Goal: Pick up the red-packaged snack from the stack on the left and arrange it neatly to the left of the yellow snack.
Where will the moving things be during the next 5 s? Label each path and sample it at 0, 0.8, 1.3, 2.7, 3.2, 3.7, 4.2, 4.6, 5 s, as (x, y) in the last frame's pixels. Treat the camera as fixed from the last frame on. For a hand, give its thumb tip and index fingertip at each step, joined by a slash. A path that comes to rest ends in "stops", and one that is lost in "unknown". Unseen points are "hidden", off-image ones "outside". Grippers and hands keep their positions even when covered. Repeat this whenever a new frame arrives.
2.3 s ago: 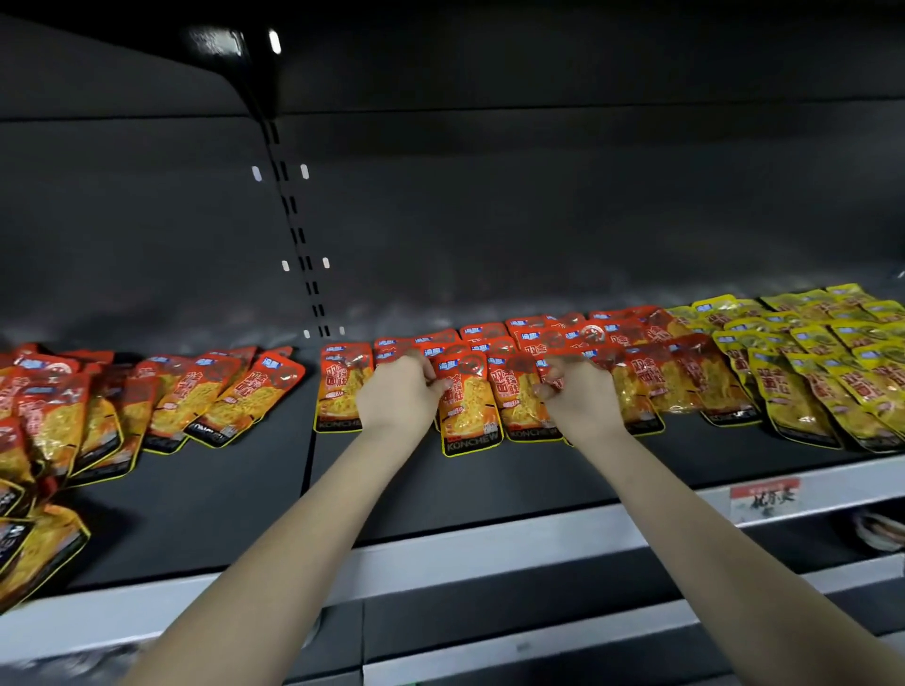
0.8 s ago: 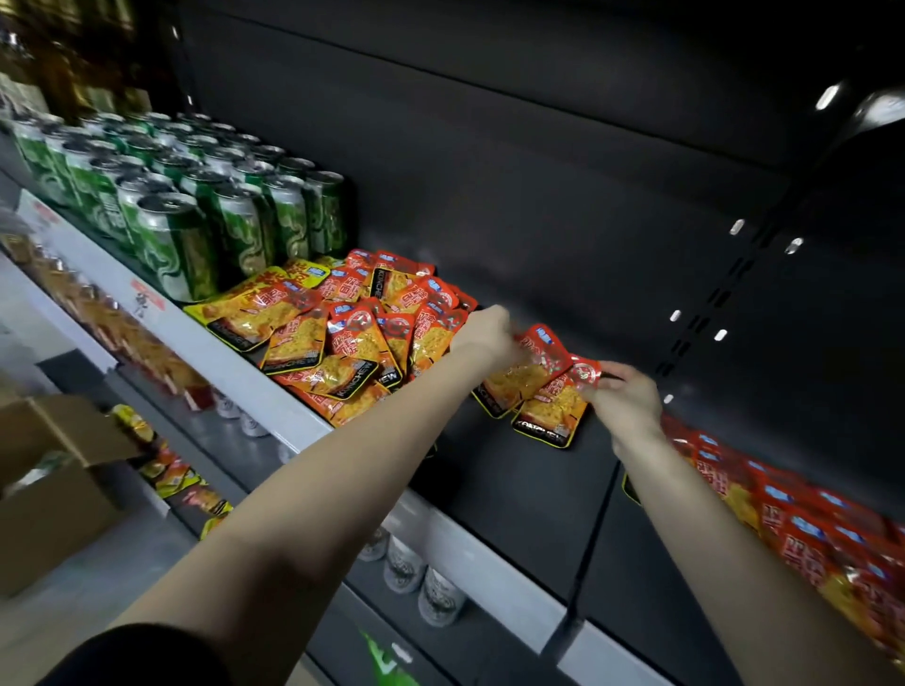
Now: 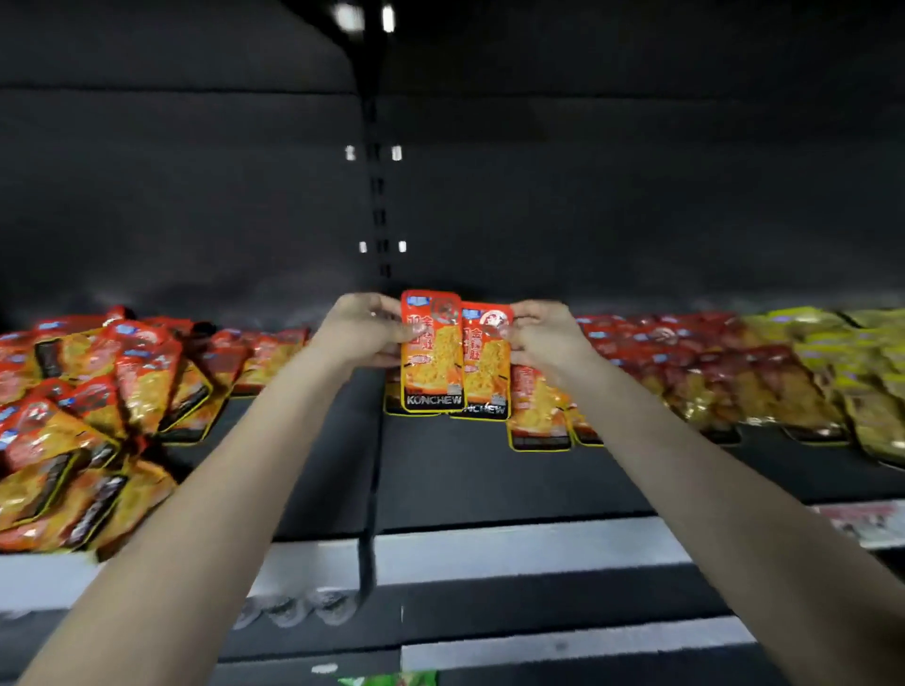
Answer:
red snack packet: (431, 351) (419, 401) stops
red snack packet: (485, 361) (479, 407) stops
red snack packet: hidden (274, 361) hidden (349, 331) (655, 349) (756, 399) (760, 409) hidden hidden
red snack packet: hidden (317, 359) (317, 359) (402, 335) (710, 368) (861, 418) (810, 403) (842, 411) (842, 411)
left hand: (424, 330)/(411, 321) (406, 377)/(388, 366) (280, 375)/(275, 353) (337, 317)/(323, 313) (639, 332)/(631, 325) (727, 382)/(703, 332) (728, 394)/(716, 343) (651, 363)/(651, 330) (367, 367)/(370, 336)
right hand: (499, 336)/(495, 316) (500, 370)/(491, 349) (377, 357)/(363, 323) (405, 315)/(394, 301) (722, 348)/(718, 342) (886, 404)/(849, 369) (837, 394)/(824, 341) (752, 366)/(725, 318) (439, 360)/(405, 336)

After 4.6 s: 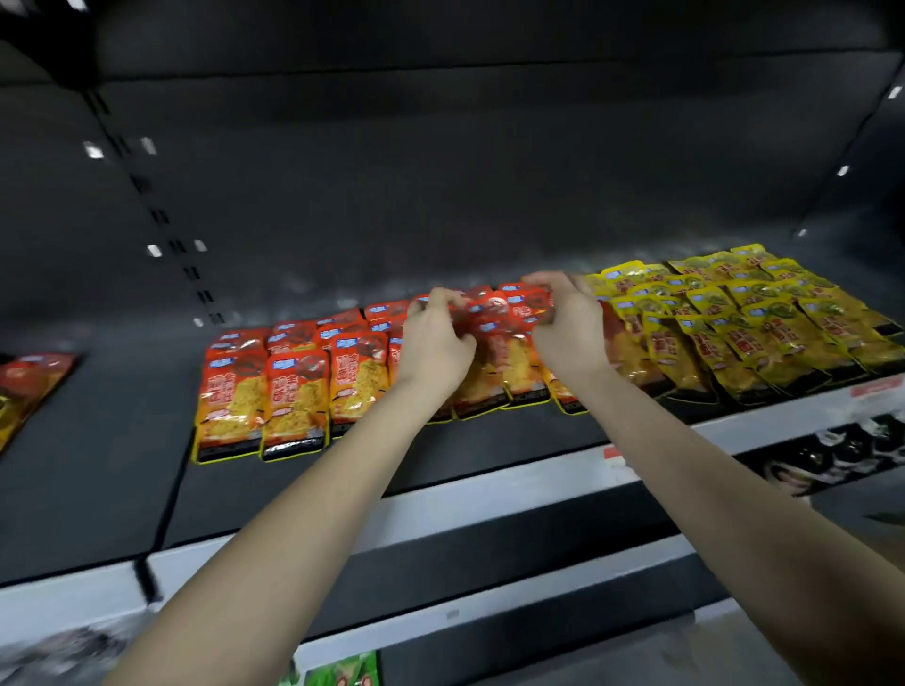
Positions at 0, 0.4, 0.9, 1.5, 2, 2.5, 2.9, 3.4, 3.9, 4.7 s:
red snack packet: hidden hidden hidden outside outside (204, 327) (447, 358) (489, 385) (484, 395) hidden
red snack packet: outside outside outside outside outside (262, 315) (495, 347) (543, 379) (537, 390) hidden
left hand: (461, 334)/(461, 302) (153, 380)/(159, 346) outside outside outside (152, 264)/(153, 257) (426, 311)/(429, 297) (462, 342)/(485, 329) (456, 335)/(471, 315) outside
right hand: (551, 324)/(528, 282) (243, 361)/(205, 340) outside outside outside (276, 295)/(272, 292) (504, 320)/(502, 331) (558, 340)/(547, 344) (529, 330)/(533, 319) (4, 426)/(0, 418)

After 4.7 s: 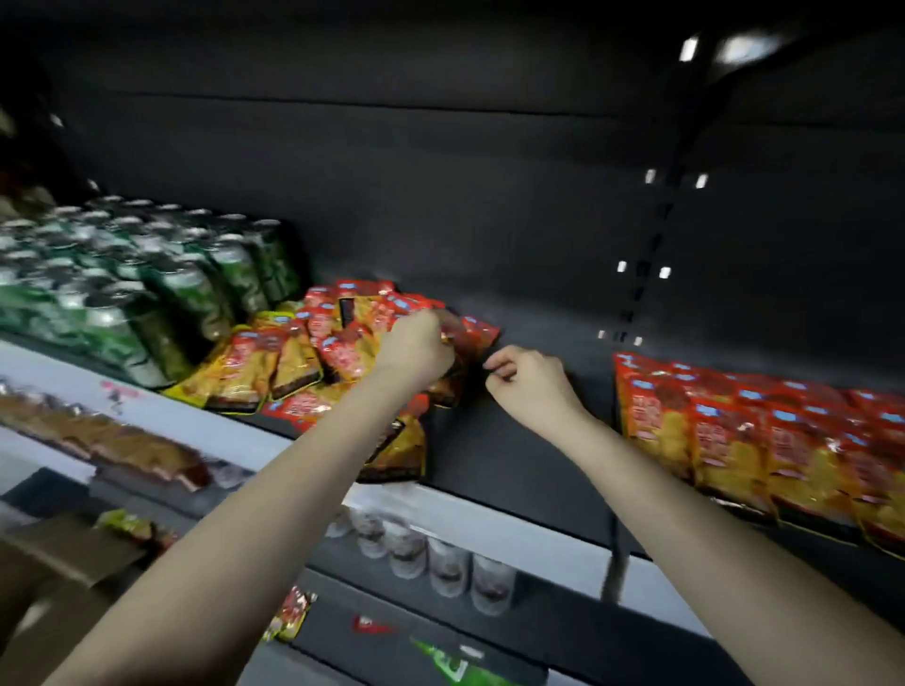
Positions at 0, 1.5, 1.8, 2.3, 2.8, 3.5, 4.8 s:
red snack packet: hidden (766, 409) (829, 507) (825, 519) outside outside hidden
red snack packet: hidden (856, 409) outside outside outside outside hidden
left hand: (444, 347)/(462, 330) (755, 354)/(759, 339) (830, 443)/(843, 435) (873, 455)/(893, 436) outside outside (329, 411)/(328, 374)
right hand: (494, 375)/(483, 366) (878, 426)/(870, 423) outside outside outside outside (380, 406)/(379, 371)

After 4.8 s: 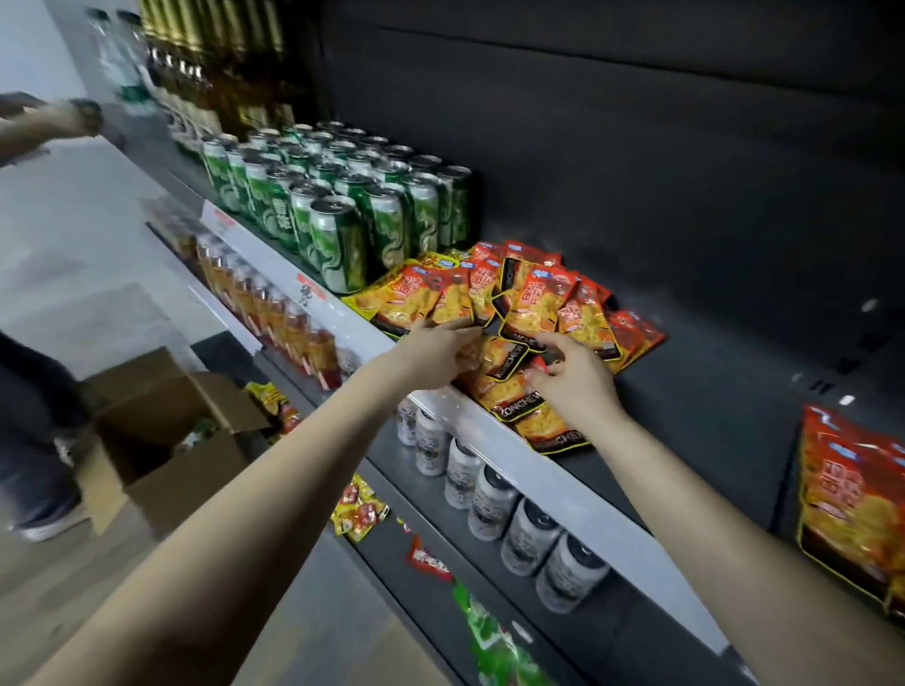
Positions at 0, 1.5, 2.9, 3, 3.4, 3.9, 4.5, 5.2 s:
red snack packet: (488, 359) outside (862, 590) (824, 549) (808, 545) (807, 547) (869, 585) (869, 585)
red snack packet: (515, 393) outside outside outside (866, 581) (865, 592) outside outside
left hand: (473, 360)/(479, 326) outside outside (867, 613)/outside (878, 633)/(892, 514) (878, 604)/(883, 498) (751, 481)/(768, 425) (480, 294)/(495, 269)
right hand: (524, 371)/(531, 338) outside outside outside outside outside (766, 486)/(759, 432) (502, 296)/(510, 268)

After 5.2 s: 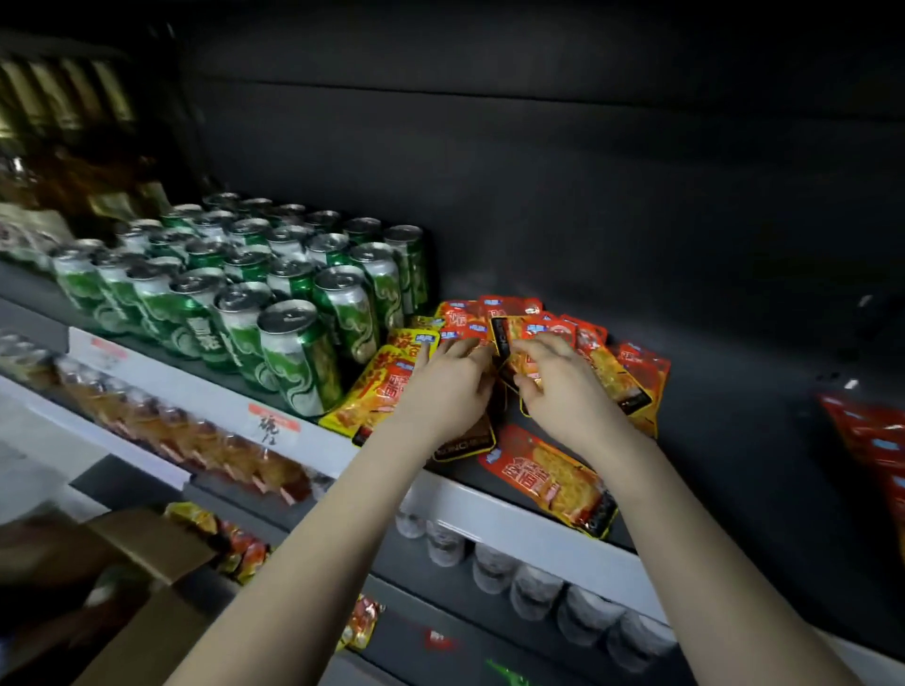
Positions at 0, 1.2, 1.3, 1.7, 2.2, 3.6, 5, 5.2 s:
red snack packet: hidden (529, 315) (571, 312) (862, 407) outside outside hidden hidden
red snack packet: (544, 354) (663, 375) (668, 370) outside outside outside hidden hidden
red snack packet: hidden (576, 365) (576, 365) hidden hidden hidden (567, 365) (582, 330)
red snack packet: (614, 373) (614, 373) (614, 373) hidden hidden hidden (601, 367) (628, 357)
left hand: (488, 373)/(491, 337) (542, 260)/(546, 254) (578, 249)/(579, 245) (836, 329)/(838, 315) outside outside (565, 348)/(556, 345) (567, 328)/(571, 320)
right hand: (520, 372)/(513, 335) (675, 339)/(685, 316) (681, 329)/(693, 313) outside outside outside (595, 372)/(624, 317) (614, 353)/(637, 319)

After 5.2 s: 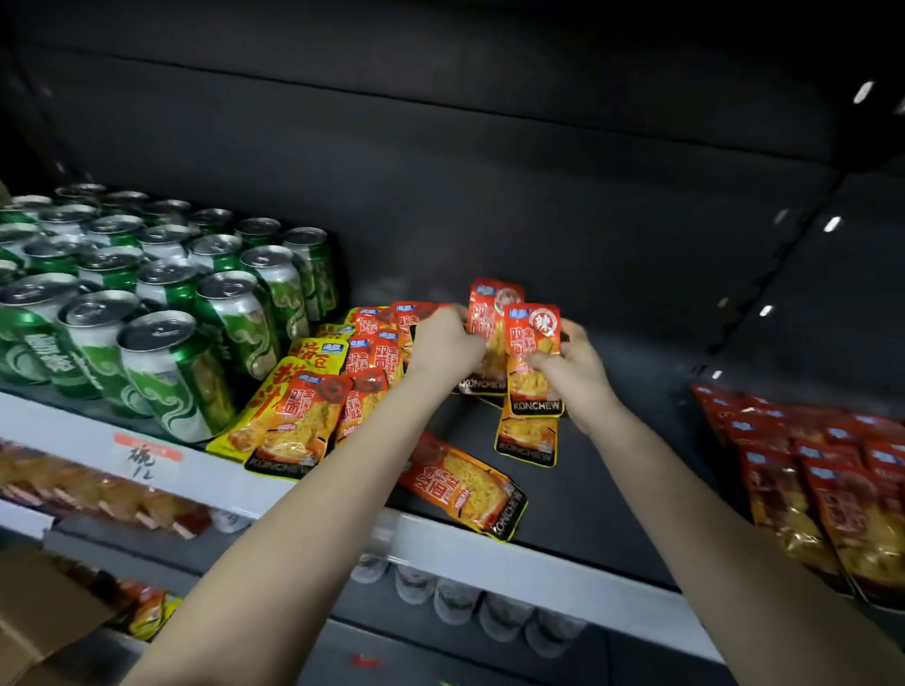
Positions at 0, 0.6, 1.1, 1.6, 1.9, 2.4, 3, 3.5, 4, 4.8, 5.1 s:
red snack packet: (489, 335) (870, 395) outside outside outside hidden hidden hidden hidden hidden hidden
red snack packet: (533, 359) outside outside outside outside hidden hidden hidden hidden hidden hidden
red snack packet: (432, 342) (432, 342) (432, 342) (432, 342) (432, 342) (432, 342) (443, 350) (461, 334) (686, 353) outside outside
red snack packet: (527, 424) (527, 424) (527, 424) (527, 424) (527, 424) (527, 424) (518, 415) (515, 402) (755, 383) outside outside
left hand: (476, 334)/(479, 325) (850, 387)/(844, 366) outside outside outside (688, 386)/(658, 344) (453, 342)/(439, 321) (463, 315)/(454, 312) (712, 336)/(687, 318) outside outside
right hand: (521, 357)/(541, 322) outside outside outside outside (714, 405)/(701, 360) (492, 418)/(514, 354) (514, 381)/(532, 327) (776, 362)/(774, 337) outside outside

